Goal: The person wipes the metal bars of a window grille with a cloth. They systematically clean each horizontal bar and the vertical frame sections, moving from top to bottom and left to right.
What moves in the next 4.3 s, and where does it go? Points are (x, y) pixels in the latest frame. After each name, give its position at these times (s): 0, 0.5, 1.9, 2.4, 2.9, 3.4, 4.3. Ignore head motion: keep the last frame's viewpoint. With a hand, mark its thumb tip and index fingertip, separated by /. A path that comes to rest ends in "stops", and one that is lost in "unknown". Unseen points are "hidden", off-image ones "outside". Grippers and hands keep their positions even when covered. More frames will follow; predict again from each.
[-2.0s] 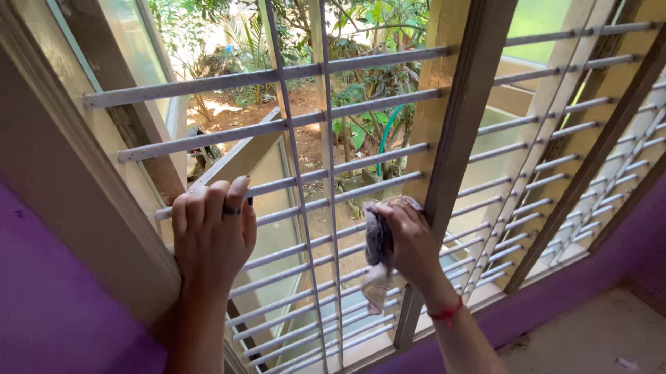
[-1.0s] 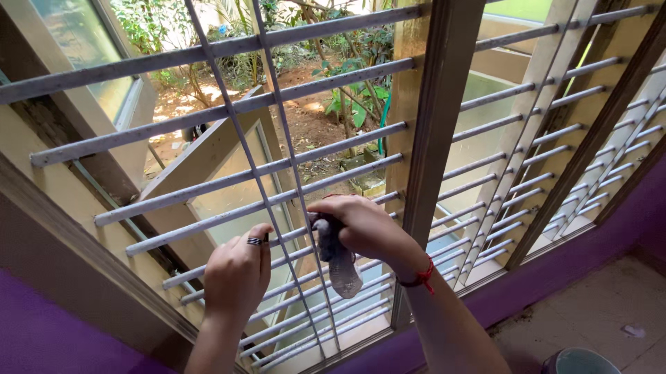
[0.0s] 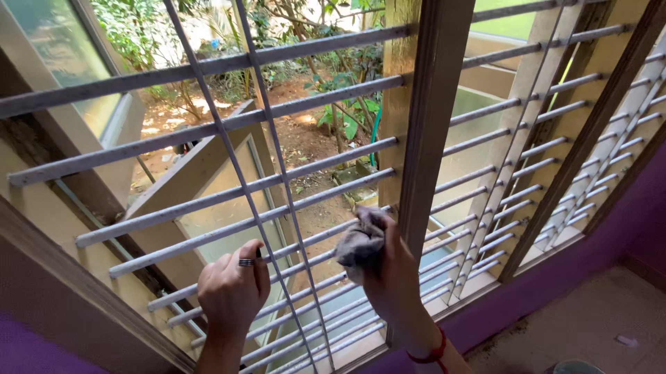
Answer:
gray cleaning cloth: (361, 245) (286, 244) (281, 232) (275, 224) (319, 255) (247, 252) (274, 280)
left hand: (258, 253)/(257, 244) (260, 254)/(257, 244) (256, 259)/(255, 247) (258, 255)/(254, 247) (259, 259)/(253, 250) (249, 297)/(231, 279) (288, 298)/(270, 244)
right hand: (355, 255)/(371, 214) (282, 242)/(288, 230) (283, 218)/(310, 195) (266, 203)/(302, 177) (322, 243)/(355, 230) (244, 243)/(300, 194) (271, 300)/(312, 238)

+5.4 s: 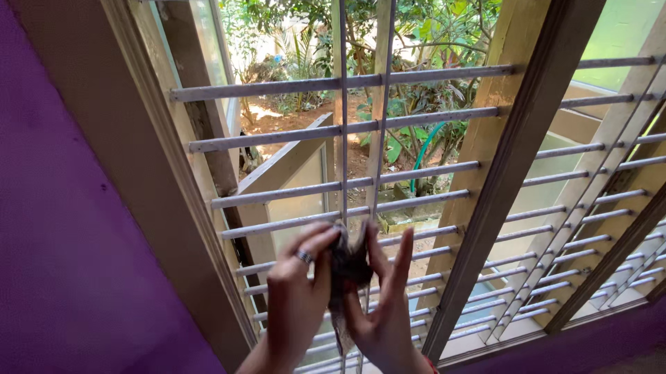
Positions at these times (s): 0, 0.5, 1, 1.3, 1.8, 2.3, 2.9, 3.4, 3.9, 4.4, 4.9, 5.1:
gray cleaning cloth: (349, 268) (347, 241) (336, 244) (334, 242) (308, 277) (239, 292) (244, 317) (293, 318) (249, 330) (299, 300) (304, 298) (323, 303)
left hand: (326, 250)/(331, 234) (335, 240)/(337, 208) (342, 272)/(346, 243) (335, 249)/(331, 237) (305, 318)/(314, 300) (251, 322)/(242, 305) (243, 355)/(246, 330) (287, 373)/(289, 354) outside/(262, 347) (299, 369)/(287, 328) (339, 345)/(316, 298) (344, 337)/(337, 306)
right hand: (347, 287)/(410, 233) (344, 264)/(395, 203) (346, 288)/(367, 242) (339, 282)/(360, 228) (328, 322)/(353, 286) (258, 292)/(245, 255) (258, 302)/(251, 272) (317, 325)/(304, 287) (257, 323)/(264, 310) (311, 309)/(304, 279) (328, 318)/(314, 293) (368, 332)/(351, 311)

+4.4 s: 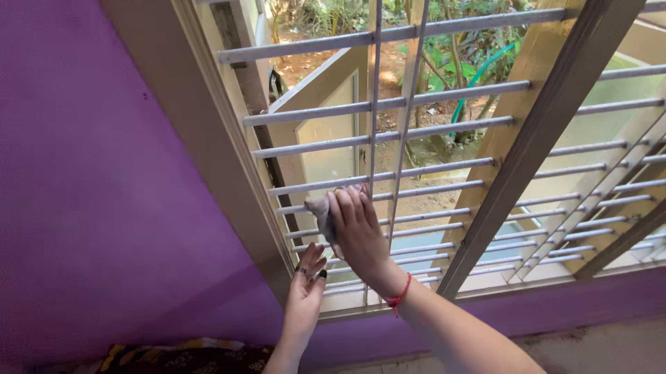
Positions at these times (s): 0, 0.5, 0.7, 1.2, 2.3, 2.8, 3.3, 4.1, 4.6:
gray cleaning cloth: (327, 213) (331, 215) (349, 220) (356, 212) (366, 195) (360, 229) (388, 185) (381, 195) (352, 206)
left hand: (324, 278)/(314, 243) (362, 260)/(342, 219) (367, 253)/(362, 227) (356, 235)/(358, 220) (359, 191)/(343, 167) (344, 251)/(327, 231) (404, 199)/(398, 183) (392, 211)/(385, 188) (349, 225)/(342, 207)
right hand: (337, 223)/(332, 194) (354, 233)/(341, 208) (391, 248)/(376, 228) (391, 213)/(391, 186) (395, 220)/(385, 194) (401, 236)/(399, 224) (407, 197)/(408, 174) (400, 219)/(393, 188) (366, 240)/(379, 197)

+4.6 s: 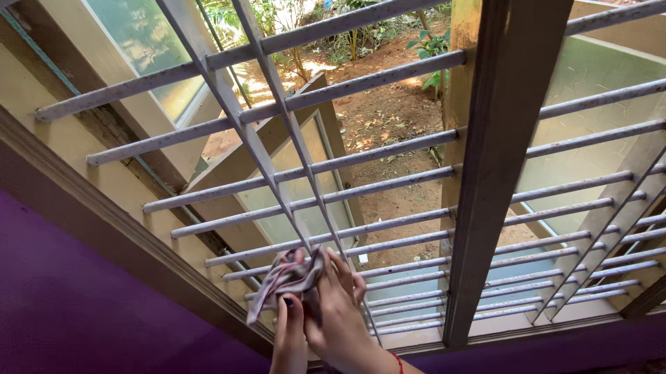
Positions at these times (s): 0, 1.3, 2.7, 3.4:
gray cleaning cloth: (293, 274) (287, 259) (378, 257) (414, 297)
left hand: (285, 299)/(292, 270) (264, 262)/(282, 235) (356, 318)/(361, 301) (290, 274)/(295, 264)
right hand: (308, 312)/(320, 264) (305, 288)/(302, 250) (351, 257)/(351, 230) (403, 251)/(403, 240)

